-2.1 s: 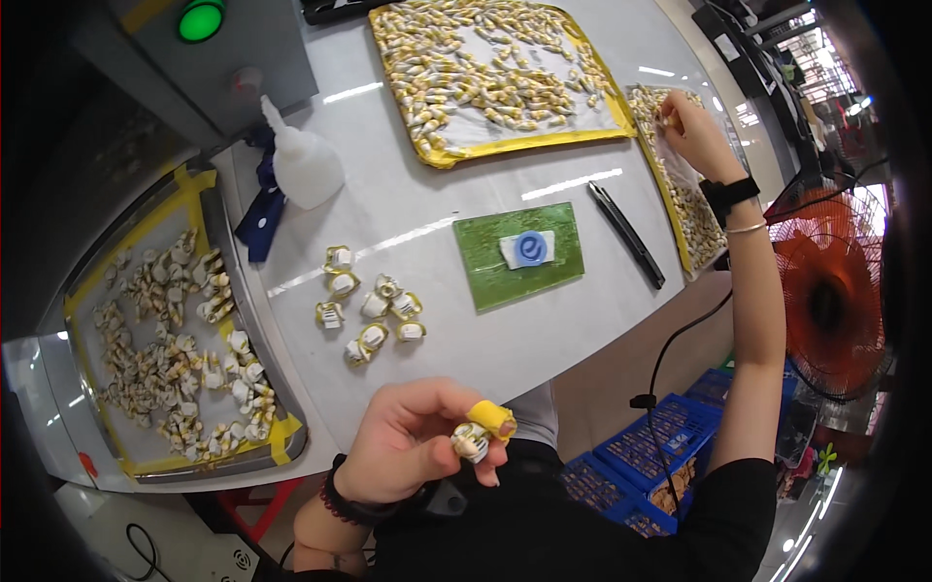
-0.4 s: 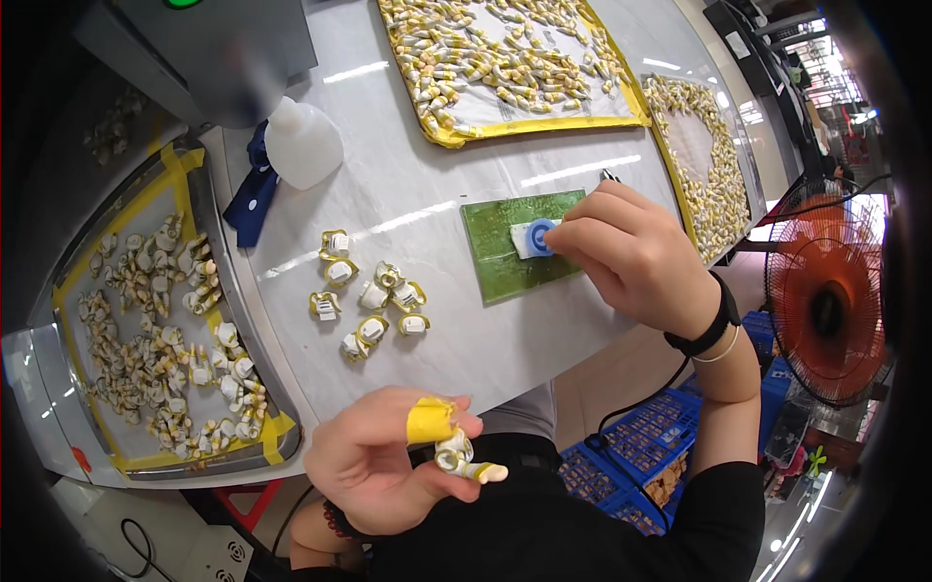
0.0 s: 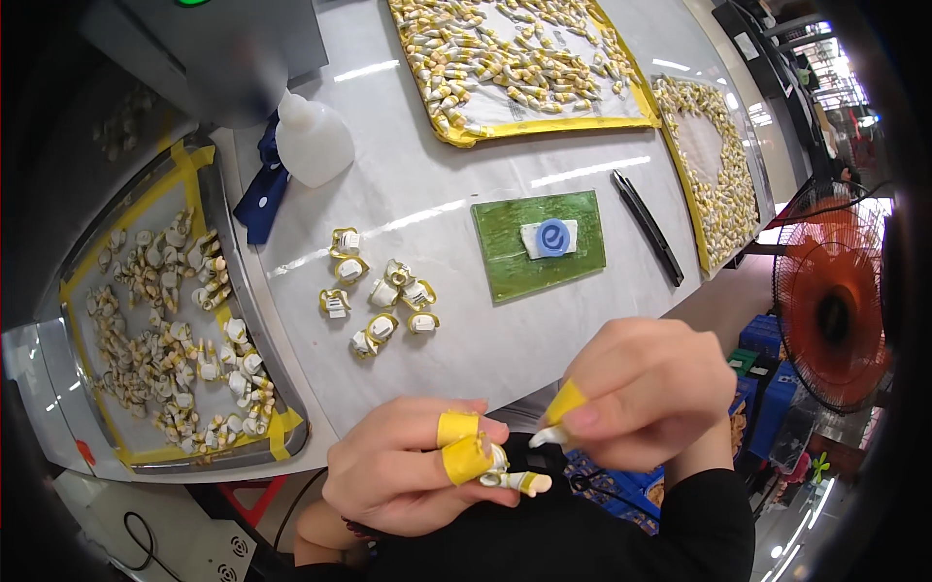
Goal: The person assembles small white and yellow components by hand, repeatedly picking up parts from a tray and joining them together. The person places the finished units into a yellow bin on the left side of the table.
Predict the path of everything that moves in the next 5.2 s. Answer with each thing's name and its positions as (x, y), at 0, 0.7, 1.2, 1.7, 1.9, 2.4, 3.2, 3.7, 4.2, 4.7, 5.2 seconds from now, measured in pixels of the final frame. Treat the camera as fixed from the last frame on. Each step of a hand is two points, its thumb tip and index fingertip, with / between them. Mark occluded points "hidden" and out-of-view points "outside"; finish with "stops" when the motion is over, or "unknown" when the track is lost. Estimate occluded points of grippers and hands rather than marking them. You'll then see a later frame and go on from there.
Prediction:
white and yellow figurine torso: (494, 464) (511, 475) (503, 453) (496, 452) (496, 459) hidden hidden hidden hidden hidden hidden
small white and yellow figurine arm: (549, 436) (530, 463) (518, 448) (517, 473) (519, 479) hidden hidden hidden hidden hidden hidden
white and yellow figurine torso: (363, 343) (363, 343) (363, 343) (363, 343) (363, 343) (363, 343) (375, 378) (441, 469) (391, 481) (408, 433) (483, 419)
small white and yellow figurine arm: hidden hidden hidden hidden hidden hidden hidden (572, 247) (567, 246) (563, 245) (526, 398)
left hand: (522, 488)/(497, 449) (527, 492)/(504, 461) (526, 456)/(506, 420) (508, 473)/(497, 432) (508, 482)/(505, 445) (226, 429)/(166, 384) (380, 395)/(374, 366) (406, 464)/(453, 436) (392, 517)/(440, 444) (374, 453)/(433, 385) (441, 390)/(511, 399)
right hand: (560, 425)/(566, 418) (541, 458)/(552, 444) (536, 447)/(538, 436) (532, 468)/(526, 447) (518, 477)/(516, 456) (619, 307)/(621, 261) (602, 96)/(607, 91) (604, 252)/(590, 246) (603, 247)/(593, 235) (600, 260)/(584, 239) (560, 365)/(555, 368)

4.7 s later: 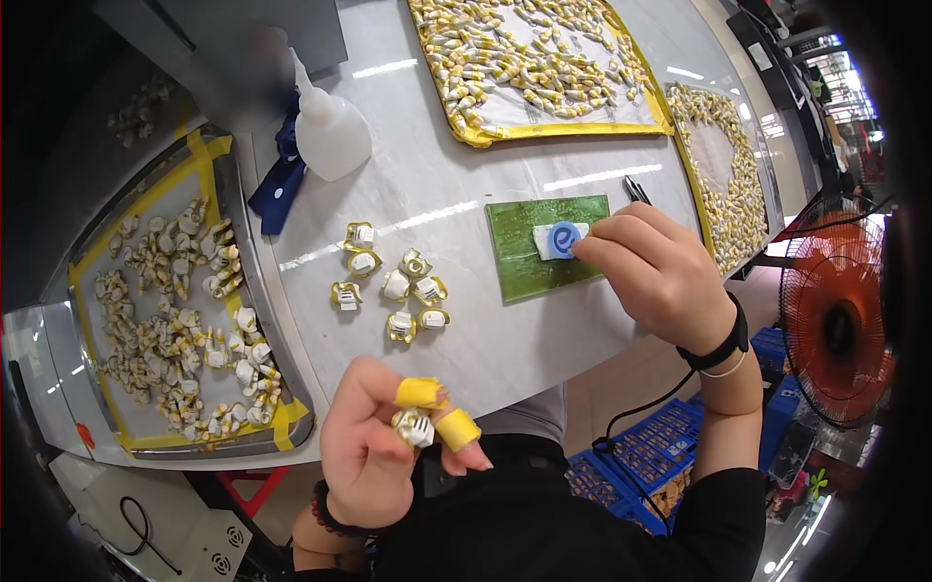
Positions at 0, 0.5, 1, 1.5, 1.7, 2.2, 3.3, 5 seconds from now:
white and yellow figurine torso: (414, 428) (487, 416) (508, 434) (523, 438) (520, 437) (540, 442) (522, 404) (510, 444)
small white and yellow figurine arm: (572, 249) (531, 398) hidden hidden hidden hidden (556, 393) (520, 410)
left hand: (378, 447)/(439, 383) (447, 387)/(516, 399) (478, 397)/(537, 421) (498, 395)/(542, 430) (492, 392)/(542, 430) (516, 419)/(548, 432) (519, 425)/(504, 382) (485, 411)/(524, 439)
right hand: (608, 265)/(593, 244) (565, 367)/(560, 369) (544, 408)/(533, 404) (555, 405)/(546, 398) (572, 412)/(562, 391) (574, 398)/(566, 391) (608, 357)/(612, 358) (544, 396)/(542, 399)

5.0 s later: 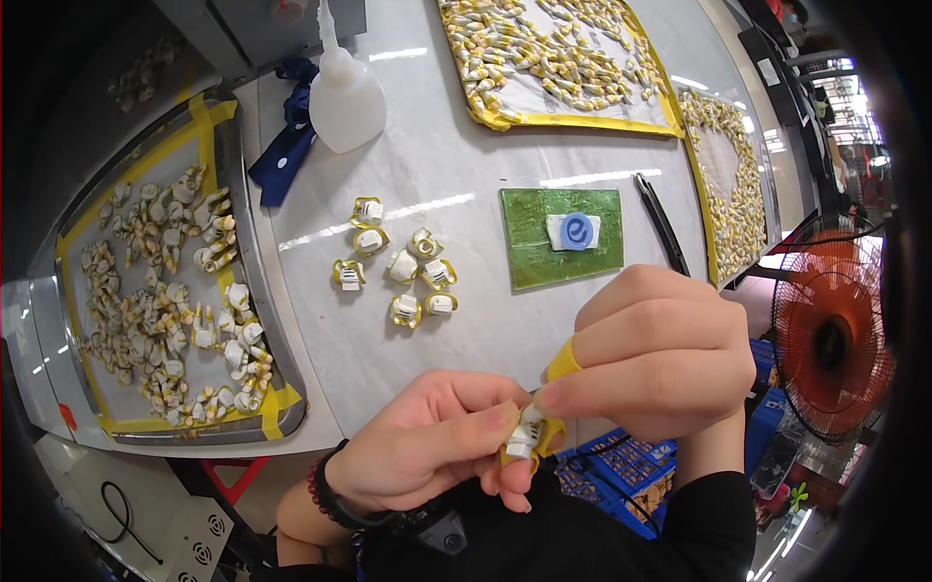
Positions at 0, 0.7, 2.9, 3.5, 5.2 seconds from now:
white and yellow figurine torso: (524, 435) (539, 454) hidden (528, 462) hidden
small white and yellow figurine arm: (536, 399) hidden (568, 483) (558, 469) (558, 478)
left hand: (496, 400)/(534, 431) (518, 434)/(552, 444) unknown
right hand: (561, 385)/(561, 387) (577, 408)/(559, 409) (596, 451)/(587, 483) (585, 453)/(577, 468) (584, 466)/(580, 478)

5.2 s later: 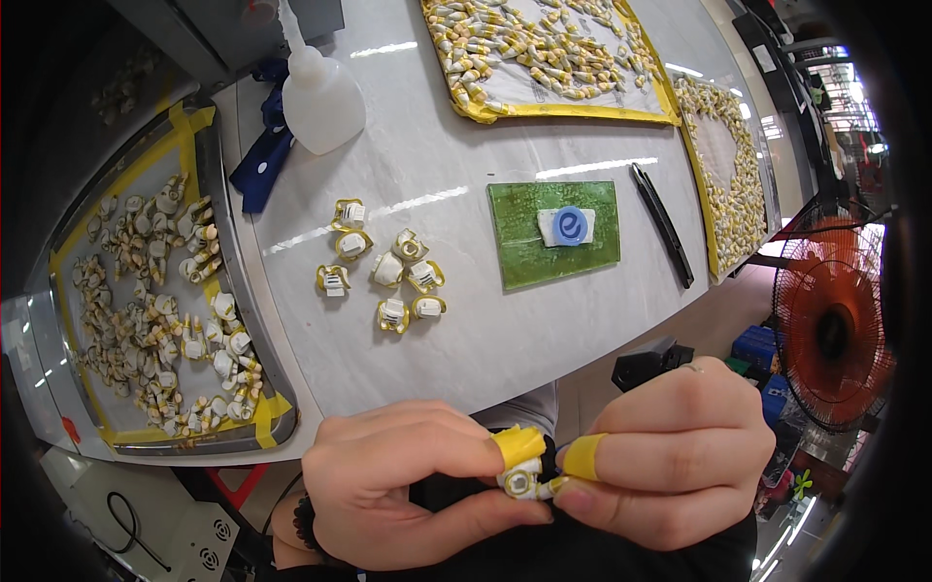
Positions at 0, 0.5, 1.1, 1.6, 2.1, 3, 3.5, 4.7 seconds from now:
white and yellow figurine torso: hidden (519, 474) (523, 474) (525, 474) (527, 475) (530, 476) (530, 476) (389, 432)
small white and yellow figurine arm: (552, 487) (553, 483) (555, 482) (558, 482) (561, 483) (563, 482) (563, 481) (356, 422)
right hand: (580, 474)/(575, 488) (581, 474)/(576, 487) (574, 465)/(574, 482) (582, 468)/(577, 484) (582, 469)/(578, 486) (583, 464)/(578, 484) (584, 462)/(582, 482) (726, 141)/(726, 119)

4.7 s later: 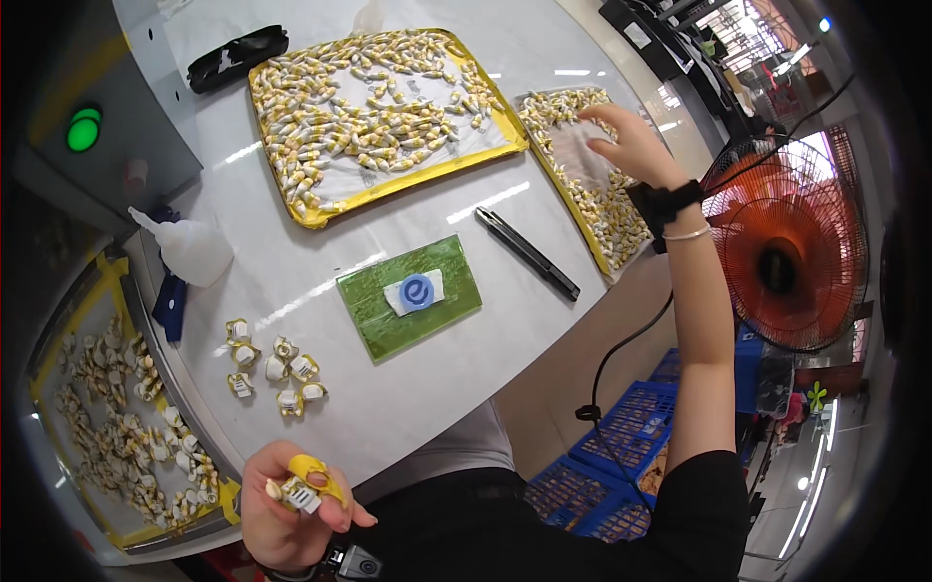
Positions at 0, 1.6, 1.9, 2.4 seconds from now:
white and yellow figurine torso: (301, 495) (293, 525) stops
small white and yellow figurine arm: (275, 490) (292, 541) (305, 546) (310, 549)
left hand: (261, 499)/(318, 477) (283, 542)/(297, 500) (287, 563)/(305, 500) (304, 567)/(296, 500)
right hand: (593, 136)/(588, 114) (466, 301)/(453, 288) (472, 306)/(445, 289) (468, 304)/(443, 293)

